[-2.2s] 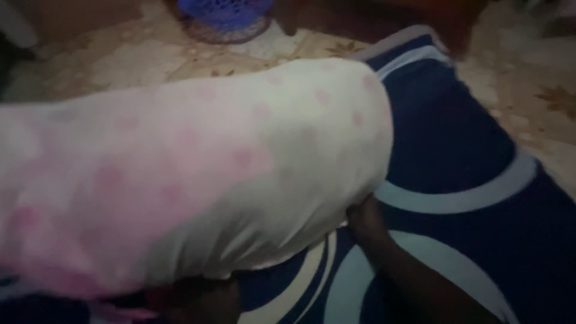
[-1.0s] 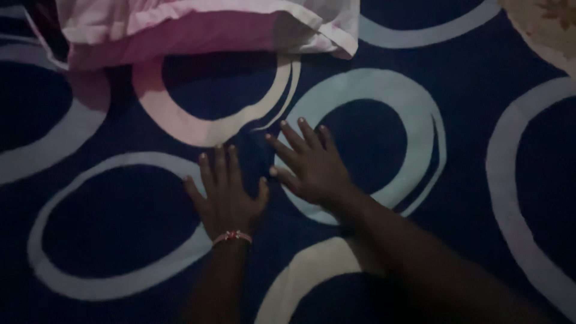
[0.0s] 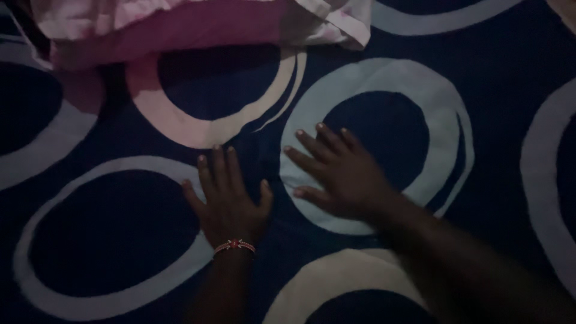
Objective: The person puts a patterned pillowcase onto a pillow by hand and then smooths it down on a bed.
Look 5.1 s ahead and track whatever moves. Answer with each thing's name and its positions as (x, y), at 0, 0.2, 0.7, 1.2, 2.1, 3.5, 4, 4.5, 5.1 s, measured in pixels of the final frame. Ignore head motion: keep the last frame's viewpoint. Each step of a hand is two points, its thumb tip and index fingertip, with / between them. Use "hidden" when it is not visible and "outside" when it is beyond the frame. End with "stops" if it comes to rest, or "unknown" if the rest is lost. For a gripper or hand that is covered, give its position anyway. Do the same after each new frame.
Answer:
navy blanket with ring pattern: (284, 180) (284, 180) (284, 180) (284, 180) (284, 180) (284, 180) (284, 180) (284, 180) (433, 42)
left hand: (263, 185)/(227, 152) (263, 185)/(227, 153) (262, 185)/(226, 152) (260, 186)/(225, 154) (253, 188)/(221, 155) (421, 13)/outside (421, 1)/outside outside outside
right hand: (294, 192)/(287, 145) (356, 153)/(357, 113) (278, 165)/(293, 123) (392, 122)/(394, 86) (420, 135)/(413, 92) (434, 120)/(448, 79) (423, 153)/(427, 116) (435, 118)/(455, 75) outside

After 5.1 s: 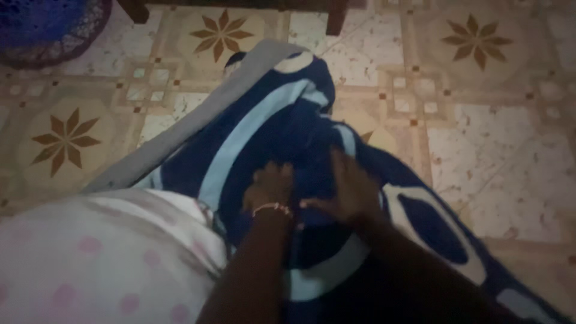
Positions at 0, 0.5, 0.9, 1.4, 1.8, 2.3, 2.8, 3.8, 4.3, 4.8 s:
navy blanket with ring pattern: (315, 234) (322, 222) (319, 229) (314, 237) (319, 249) (321, 252) (328, 254) (331, 258) (331, 266) (333, 273)
left hand: (284, 204)/(283, 169) (302, 214)/(289, 170) (294, 219)/(283, 166) (311, 213)/(350, 158) (348, 232)/(341, 169) (360, 232)/(347, 170) (374, 206)/(356, 180) (378, 211)/(370, 188) (388, 216)/(376, 196) (382, 218)/(362, 207)
right hand: (301, 203)/(333, 144) (317, 191)/(340, 140) (318, 196)/(344, 148) (328, 212)/(361, 168) (342, 209)/(364, 187) (357, 200)/(363, 196) (371, 209)/(362, 210) (384, 205)/(390, 204) (386, 203)/(389, 203) (400, 242)/(405, 243)

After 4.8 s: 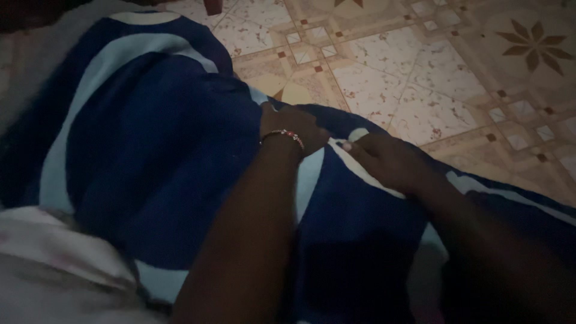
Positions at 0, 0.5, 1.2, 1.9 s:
navy blanket with ring pattern: (301, 221) (304, 211) (330, 210) (336, 212)
left hand: (325, 134)/(305, 134) (342, 135)/(327, 128) (348, 149)/(346, 125) (392, 165)/(380, 150)
right hand: (348, 149)/(354, 153) (342, 140)/(341, 130) (371, 161)/(382, 151) (437, 156)/(443, 155)

